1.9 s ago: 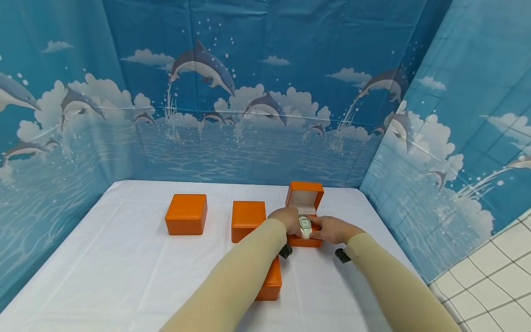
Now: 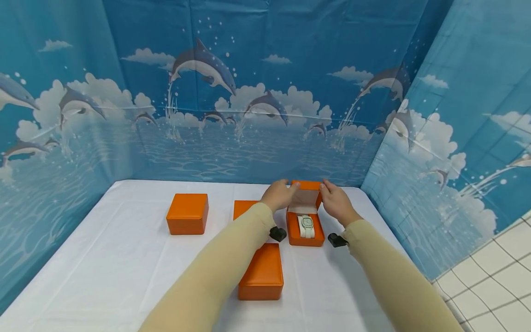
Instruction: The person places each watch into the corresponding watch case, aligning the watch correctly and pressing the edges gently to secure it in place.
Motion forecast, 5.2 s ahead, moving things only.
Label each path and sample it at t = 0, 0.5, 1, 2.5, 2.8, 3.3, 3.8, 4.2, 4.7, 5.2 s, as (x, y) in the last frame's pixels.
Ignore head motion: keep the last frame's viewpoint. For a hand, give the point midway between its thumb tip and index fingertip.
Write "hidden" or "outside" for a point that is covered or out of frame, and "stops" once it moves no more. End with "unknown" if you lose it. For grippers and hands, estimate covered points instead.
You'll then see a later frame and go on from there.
right hand: (331, 181) (329, 183) (329, 184) (330, 193) (329, 198) (330, 203) (330, 209) (330, 212) (330, 214) (330, 218)

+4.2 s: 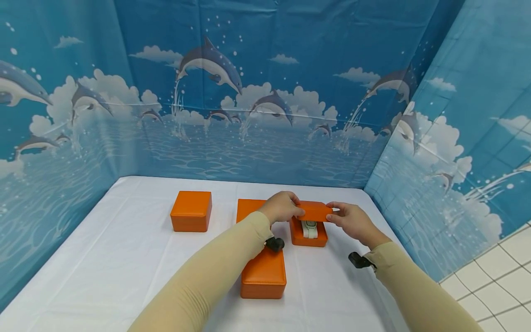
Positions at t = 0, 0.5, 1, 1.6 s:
left hand: (311, 210) (311, 212) (311, 215) (309, 222)
right hand: (334, 213) (333, 214) (334, 218) (333, 226)

